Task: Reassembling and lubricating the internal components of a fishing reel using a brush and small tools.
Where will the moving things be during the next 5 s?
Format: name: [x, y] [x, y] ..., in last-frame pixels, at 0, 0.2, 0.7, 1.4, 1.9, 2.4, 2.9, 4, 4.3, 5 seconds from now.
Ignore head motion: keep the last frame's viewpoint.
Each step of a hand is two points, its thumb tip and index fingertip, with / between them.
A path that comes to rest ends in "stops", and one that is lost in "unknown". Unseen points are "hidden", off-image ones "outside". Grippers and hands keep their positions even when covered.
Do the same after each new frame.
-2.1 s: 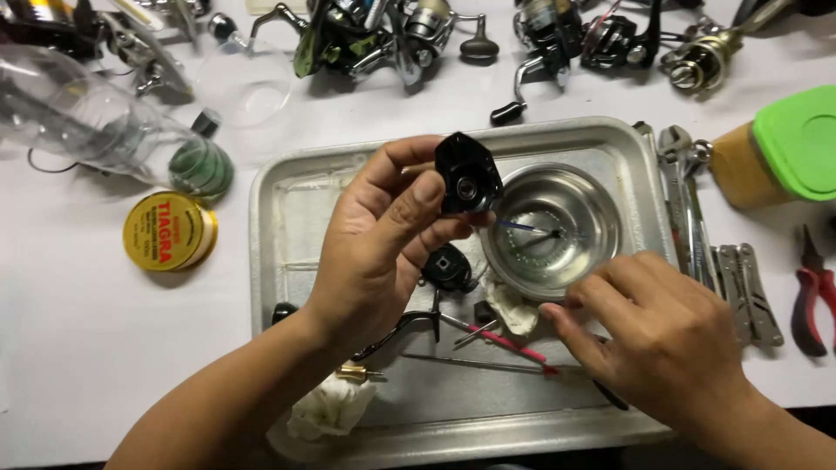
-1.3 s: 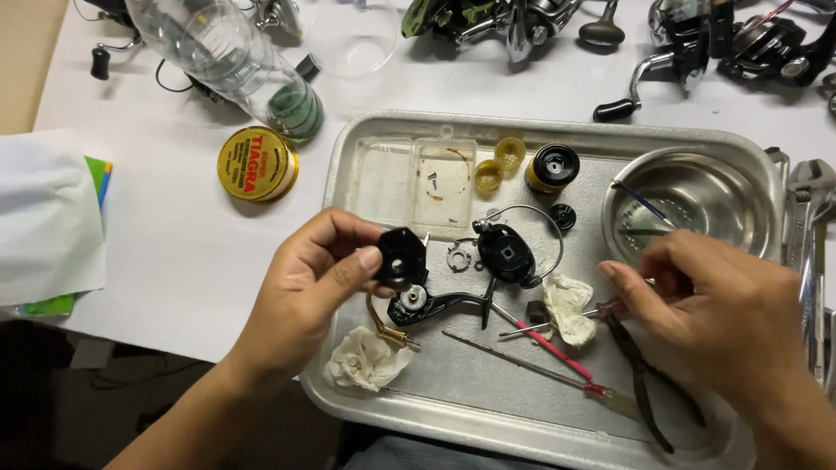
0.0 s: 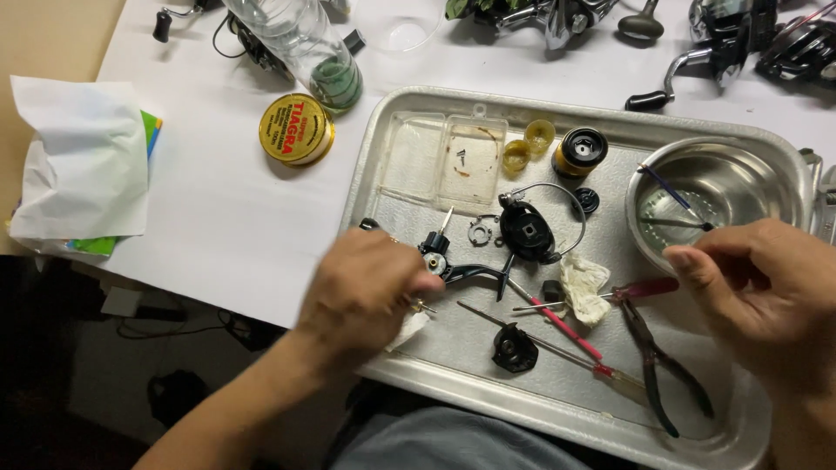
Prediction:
gold reel handle with black knob: [418, 304] [418, 304] [403, 285] [722, 240] [671, 197] [664, 195] [672, 189] [675, 239] [678, 228] [660, 215]
small blue-handled brush: [674, 195] [674, 195] [674, 195] [674, 195] [674, 195] [674, 195] [674, 195] [684, 192] [718, 196] [780, 176]
left hand: [441, 279]/[414, 287] [376, 248]/[387, 217] [384, 255]/[394, 250] [603, 229]/[606, 219] [598, 232]/[593, 221] [604, 222]/[604, 218] [614, 215]/[622, 209] [614, 243]/[629, 235] [616, 243]/[626, 231] [606, 241]/[605, 217]
right hand: [674, 250]/[689, 260] [677, 249]/[693, 256] [677, 251]/[696, 260] [630, 280]/[641, 229] [656, 249]/[684, 238] [660, 244]/[698, 229] [661, 234]/[697, 228] [680, 207]/[689, 190] [703, 208]/[723, 189] [755, 176]/[779, 165]

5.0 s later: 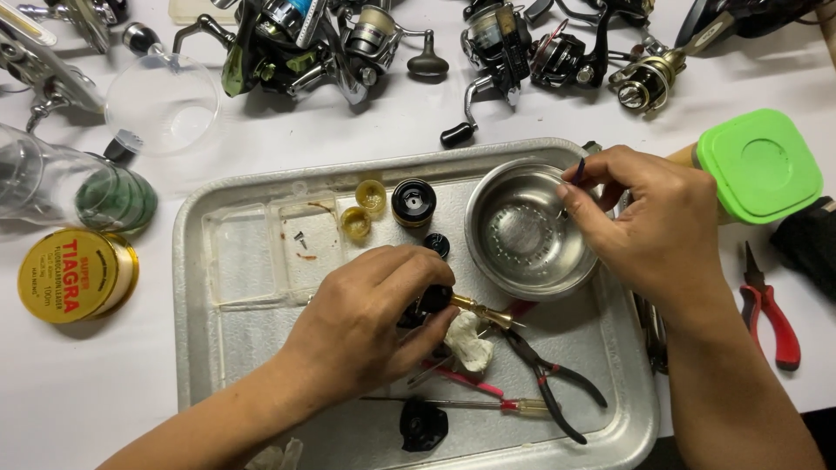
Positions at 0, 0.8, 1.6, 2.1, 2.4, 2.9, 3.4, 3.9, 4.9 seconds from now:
gold reel handle with black knob: [472, 307] [472, 304] [470, 304] [471, 304] [472, 304] [472, 304] [472, 304] [483, 304] [485, 278]
small blue-handled brush: [573, 185] [549, 258] [547, 274] [545, 278] [541, 282] [546, 287] [539, 288] [584, 239] hidden
right hand: [557, 189]/[570, 174] [527, 264]/[547, 253] [519, 281]/[538, 271] [513, 284]/[531, 276] [509, 289]/[524, 281] [513, 289]/[532, 282] [505, 292]/[521, 284] [544, 248]/[546, 239] [490, 284]/[494, 277]

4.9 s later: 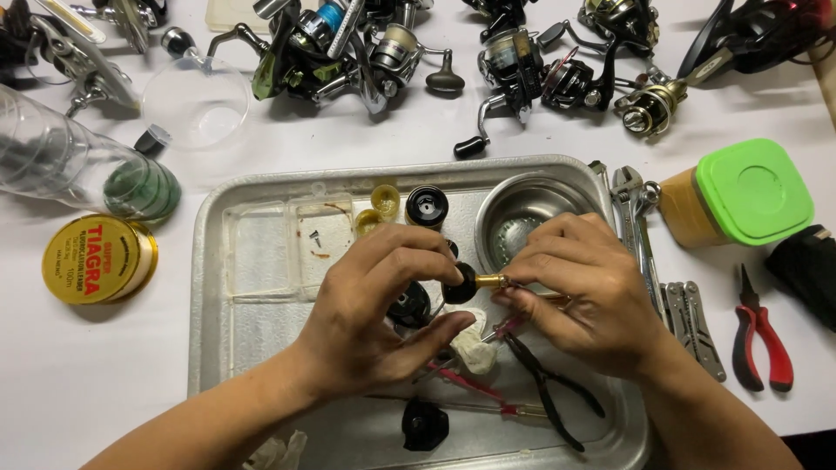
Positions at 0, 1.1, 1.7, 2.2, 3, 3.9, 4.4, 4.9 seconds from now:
gold reel handle with black knob: [496, 281] [496, 281] [495, 286] [493, 296] [485, 289] [480, 312] stops
small blue-handled brush: hidden hidden hidden hidden [601, 238] [598, 275] [587, 291] [599, 300]
left hand: [473, 312]/[456, 278] [456, 290]/[459, 258] [466, 306]/[466, 266] [462, 300]/[478, 254] [454, 287]/[464, 244] [462, 294]/[473, 258] stops
right hand: [500, 288]/[503, 282] [502, 285]/[503, 281] [495, 294]/[499, 285] [492, 304]/[498, 295] [568, 237]/[575, 227] [591, 292]/[595, 270] [565, 304]/[569, 289] [575, 308]/[586, 296]

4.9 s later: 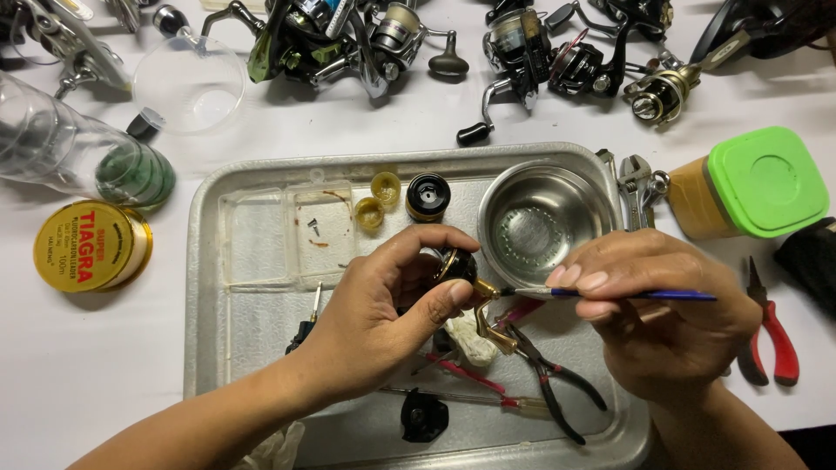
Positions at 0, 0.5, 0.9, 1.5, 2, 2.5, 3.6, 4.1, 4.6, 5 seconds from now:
gold reel handle with black knob: [481, 307] [481, 312] [481, 306] [479, 261] [472, 253] [467, 244] [462, 241] [452, 244] [445, 253] [453, 267]
small blue-handled brush: [607, 294] [596, 298] [623, 286] [526, 268] [546, 268] [554, 256] [559, 255] [551, 249] [592, 233] [607, 249]
left hand: [465, 287]/[477, 252] [471, 295]/[479, 259] [470, 290]/[477, 253] [444, 276]/[431, 229] [439, 270]/[411, 222] [430, 262]/[403, 215] [386, 229]/[408, 216] [446, 271]/[421, 221] [446, 263]/[421, 227] [451, 283]/[431, 252]
right hand: [582, 302]/[593, 290] [568, 307]/[576, 291] [597, 290]/[612, 275] [513, 272]/[494, 257] [516, 274]/[510, 264] [519, 261]/[514, 242] [518, 260]/[524, 241] [523, 259]/[520, 246] [573, 241]/[568, 217] [614, 249]/[595, 243]

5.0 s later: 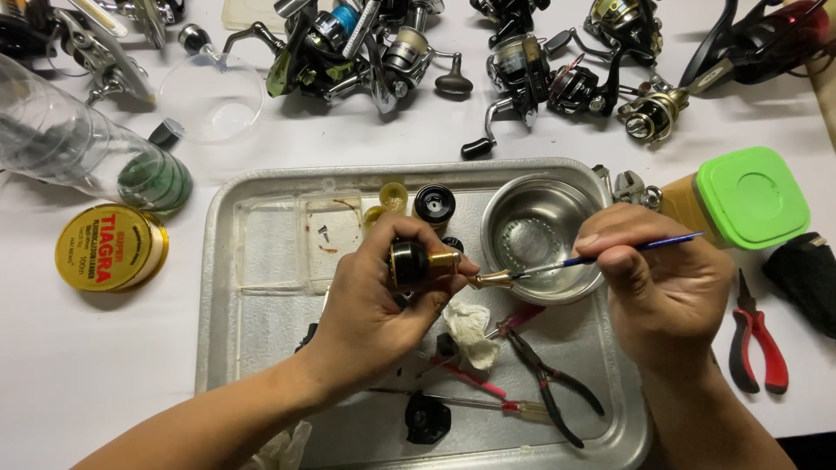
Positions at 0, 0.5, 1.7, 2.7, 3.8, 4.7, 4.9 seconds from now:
small blue-handled brush: [604, 255] [577, 285] [568, 297] [579, 214] [560, 224] stops
left hand: [458, 286]/[440, 256] [466, 290]/[448, 262] [467, 295]/[448, 265] [452, 275]/[434, 250] [447, 268]/[423, 242] [435, 249]/[415, 234] [443, 268]/[442, 214]
right hand: [610, 255]/[593, 250] [555, 298]/[561, 278] [549, 305]/[545, 290] [561, 211]/[578, 200] [498, 294]/[497, 274] [497, 309]/[496, 282] [506, 311]/[503, 285]

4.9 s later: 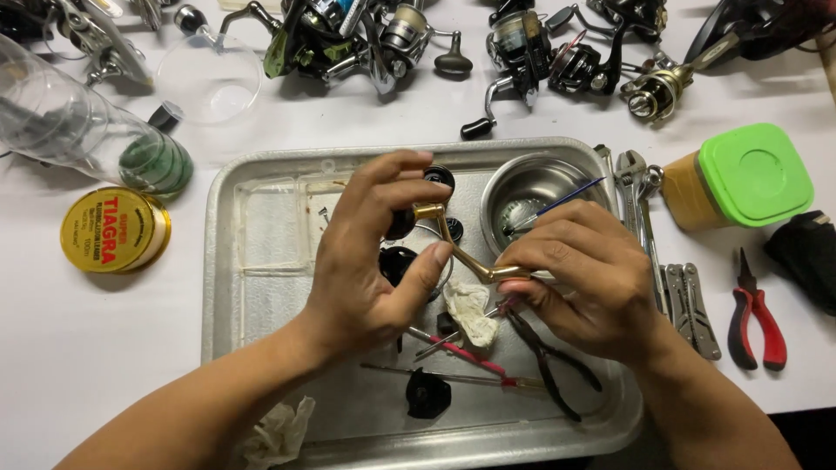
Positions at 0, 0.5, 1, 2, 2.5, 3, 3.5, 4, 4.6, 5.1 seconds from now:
gold reel handle with black knob: [449, 243] [484, 279] [492, 277] [484, 253] [456, 223] [318, 164] [231, 345] [255, 339] [241, 387] [241, 387]
crumpled white tissue: [470, 313] [470, 313] [470, 313] [470, 313] [470, 313] [470, 313] [470, 313] [470, 313] [461, 307] [421, 299]
left hand: [442, 245]/[441, 191] [479, 271]/[470, 257] [483, 271]/[479, 265] [472, 264]/[478, 268] [454, 234]/[463, 246] [327, 170]/[335, 174] [243, 343]/[236, 300] [263, 345]/[246, 317] [237, 366]/[257, 304] [411, 341]/[439, 355]
right hand: [505, 286]/[502, 262] [510, 289]/[504, 269] [511, 289]/[506, 284] [497, 268]/[512, 248] [522, 252]/[547, 202] [559, 209]/[575, 194] [559, 224]/[570, 207] [540, 238]/[542, 236] [475, 346]/[483, 345] [407, 372]/[417, 356]

